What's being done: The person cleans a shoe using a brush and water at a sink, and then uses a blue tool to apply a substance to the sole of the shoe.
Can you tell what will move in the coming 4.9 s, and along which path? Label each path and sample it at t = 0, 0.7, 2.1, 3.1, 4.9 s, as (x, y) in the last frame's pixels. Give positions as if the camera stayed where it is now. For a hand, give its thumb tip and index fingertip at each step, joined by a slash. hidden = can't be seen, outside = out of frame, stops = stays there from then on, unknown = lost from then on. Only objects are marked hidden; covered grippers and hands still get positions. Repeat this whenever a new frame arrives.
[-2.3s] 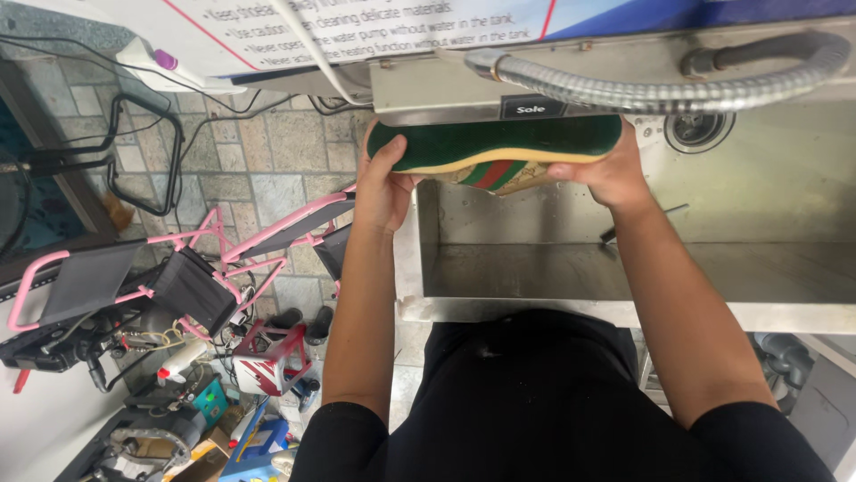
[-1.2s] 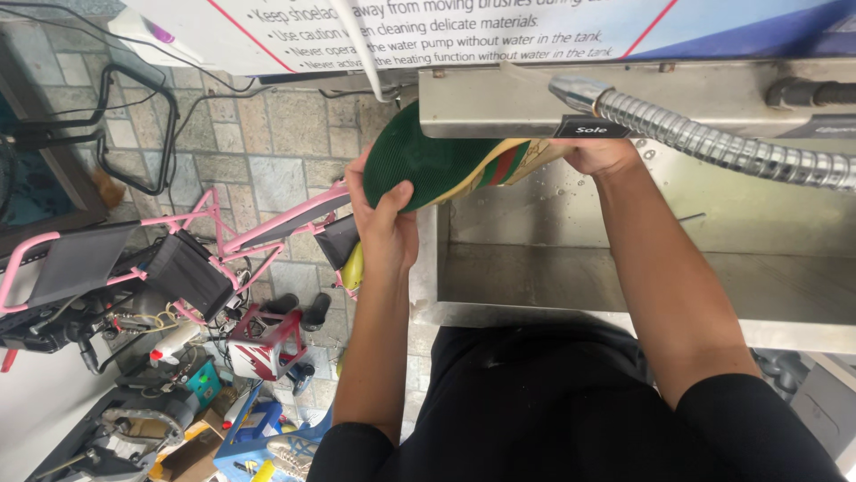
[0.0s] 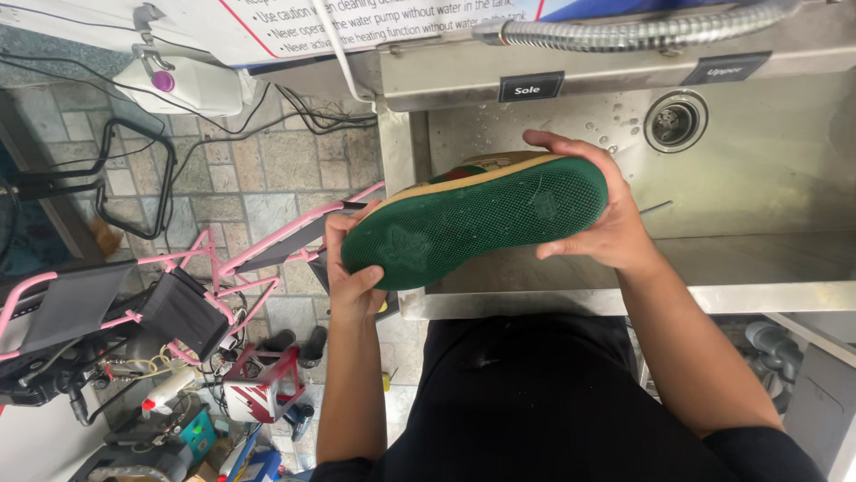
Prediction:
beige sneaker with green sole: (476, 218) (563, 250) (799, 276) (823, 269) (328, 257)
left hand: (382, 269)/(355, 219) (568, 251)/(559, 234) (831, 278)/(852, 262) (626, 261)/(630, 229) (311, 300)/(310, 244)
right hand: (541, 259)/(558, 146) (592, 274)/(596, 209) (851, 315)/outside outside (520, 235)/(523, 167)

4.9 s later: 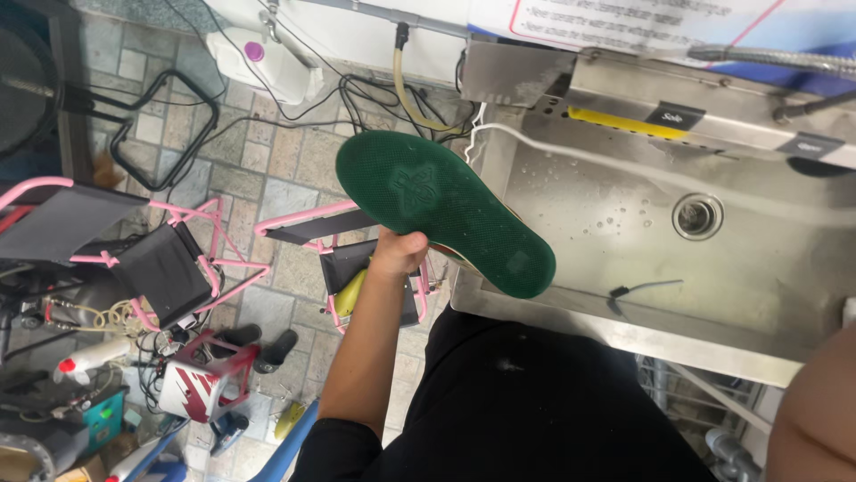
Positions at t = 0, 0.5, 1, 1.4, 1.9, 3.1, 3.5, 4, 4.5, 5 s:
beige sneaker with green sole: (448, 208) (515, 202) (537, 200) (535, 199) (536, 199) (531, 195) (533, 195) (535, 197) (528, 193) (534, 198)
blue spray gun with white tank: hidden (694, 355) (633, 335) (621, 333) (619, 331) (619, 319) (615, 321) (605, 317) (617, 320) (621, 340)
left hand: (423, 239)/(430, 194) (496, 211)/(497, 179) (521, 207)/(522, 181) (520, 206)/(522, 181) (523, 205)/(523, 179) (523, 214)/(524, 185) (525, 217)/(525, 184) (529, 221)/(527, 185) (519, 214)/(522, 186) (514, 204)/(523, 182)
right hand: (760, 150)/(783, 102) (687, 414)/(691, 388) (630, 390)/(634, 359) (622, 389)/(625, 358) (618, 383)/(622, 352) (612, 370)/(615, 348) (610, 373)/(614, 344) (602, 370)/(607, 340) (613, 374)/(619, 345) (617, 390)/(621, 359)

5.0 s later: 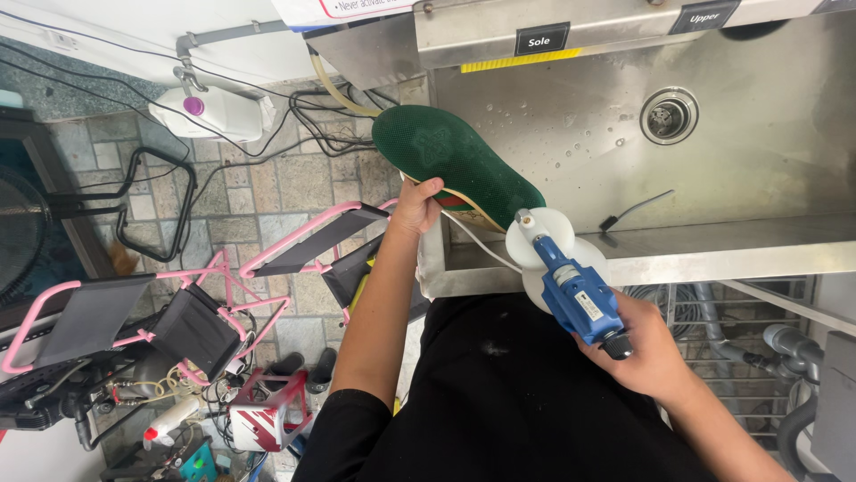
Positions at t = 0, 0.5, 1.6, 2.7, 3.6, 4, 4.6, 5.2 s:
blue spray gun with white tank: (572, 288) (567, 283) (574, 285) (572, 289) (556, 294) (557, 293) (577, 278) (589, 273)
left hand: (438, 180)/(446, 153) (439, 181)/(446, 153) (437, 179)/(443, 154) (433, 176)/(441, 149) (435, 172)/(438, 146) (435, 170)/(439, 145) (417, 158)/(432, 139) (418, 157)/(430, 138)
right hand: (580, 340)/(577, 307) (574, 336)/(573, 303) (580, 338)/(582, 312) (579, 343)/(581, 318) (572, 349)/(573, 324) (575, 344)/(575, 321) (604, 329)/(605, 303) (617, 323)/(616, 299)

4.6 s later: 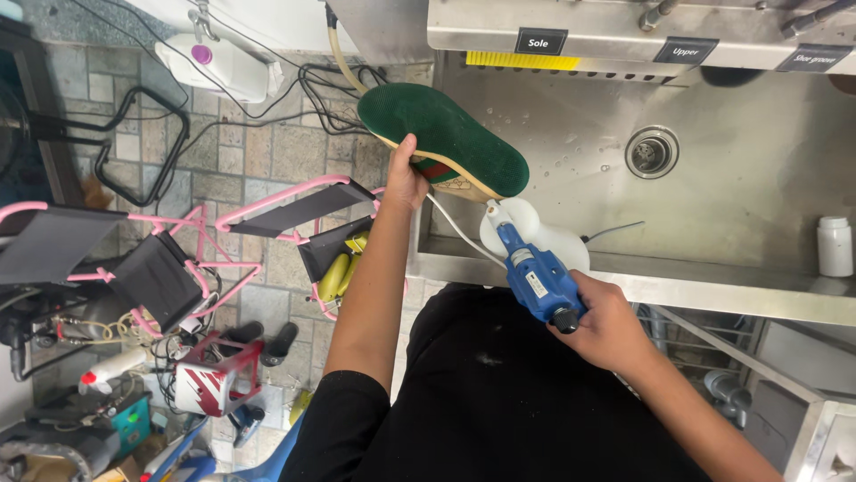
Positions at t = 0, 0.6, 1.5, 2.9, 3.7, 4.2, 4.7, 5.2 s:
blue spray gun with white tank: (535, 272) (547, 269) (547, 266) (544, 270) (556, 267) stops
right hand: (551, 322)/(556, 298) (563, 318)/(567, 297) (563, 318)/(565, 291) (559, 317)/(562, 296) (570, 317)/(570, 286) stops

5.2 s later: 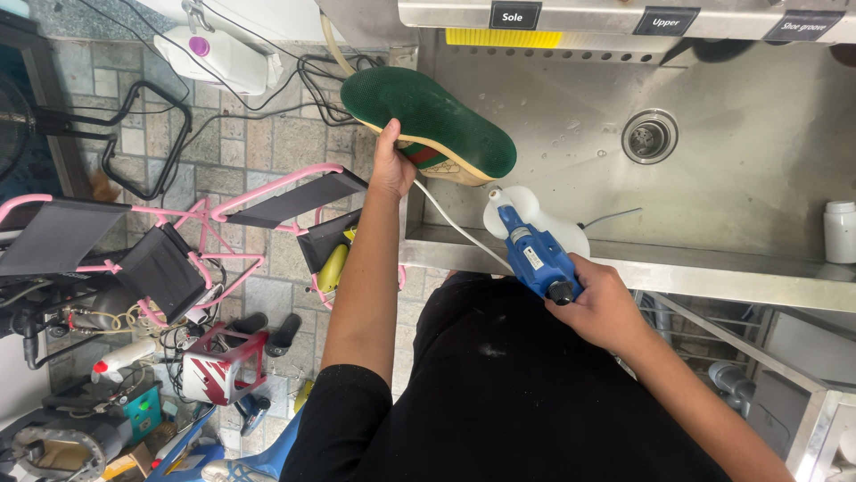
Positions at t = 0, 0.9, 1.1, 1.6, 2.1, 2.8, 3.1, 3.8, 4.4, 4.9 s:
blue spray gun with white tank: (534, 253) (532, 249) (531, 249) (533, 249) (540, 246) (541, 247) (546, 245) (552, 245) stops

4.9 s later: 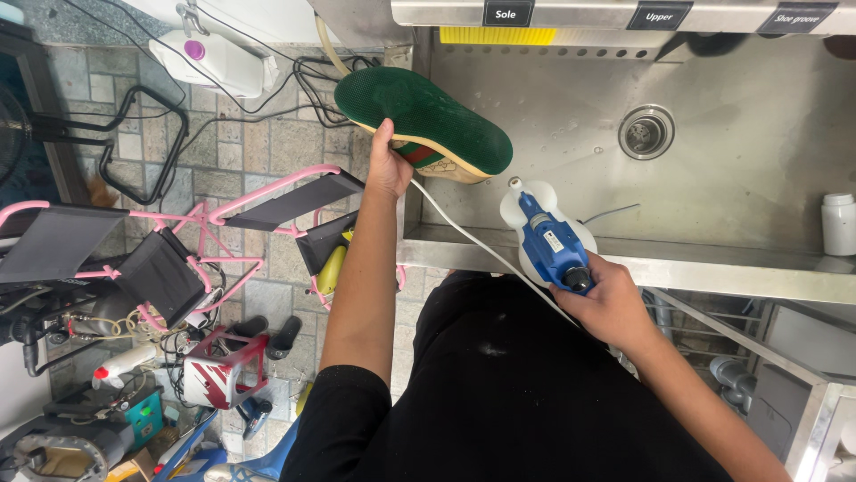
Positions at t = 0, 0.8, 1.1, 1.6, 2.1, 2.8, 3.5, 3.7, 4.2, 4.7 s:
blue spray gun with white tank: (551, 240) (546, 234) (545, 234) (545, 230) (537, 235) (532, 228) stops
right hand: (554, 290)/(558, 269) (547, 284)/(550, 260) (546, 285)/(550, 261) (546, 281)/(549, 258) (540, 287)/(543, 262) (535, 280)/(537, 251) (530, 278)/(532, 248) stops

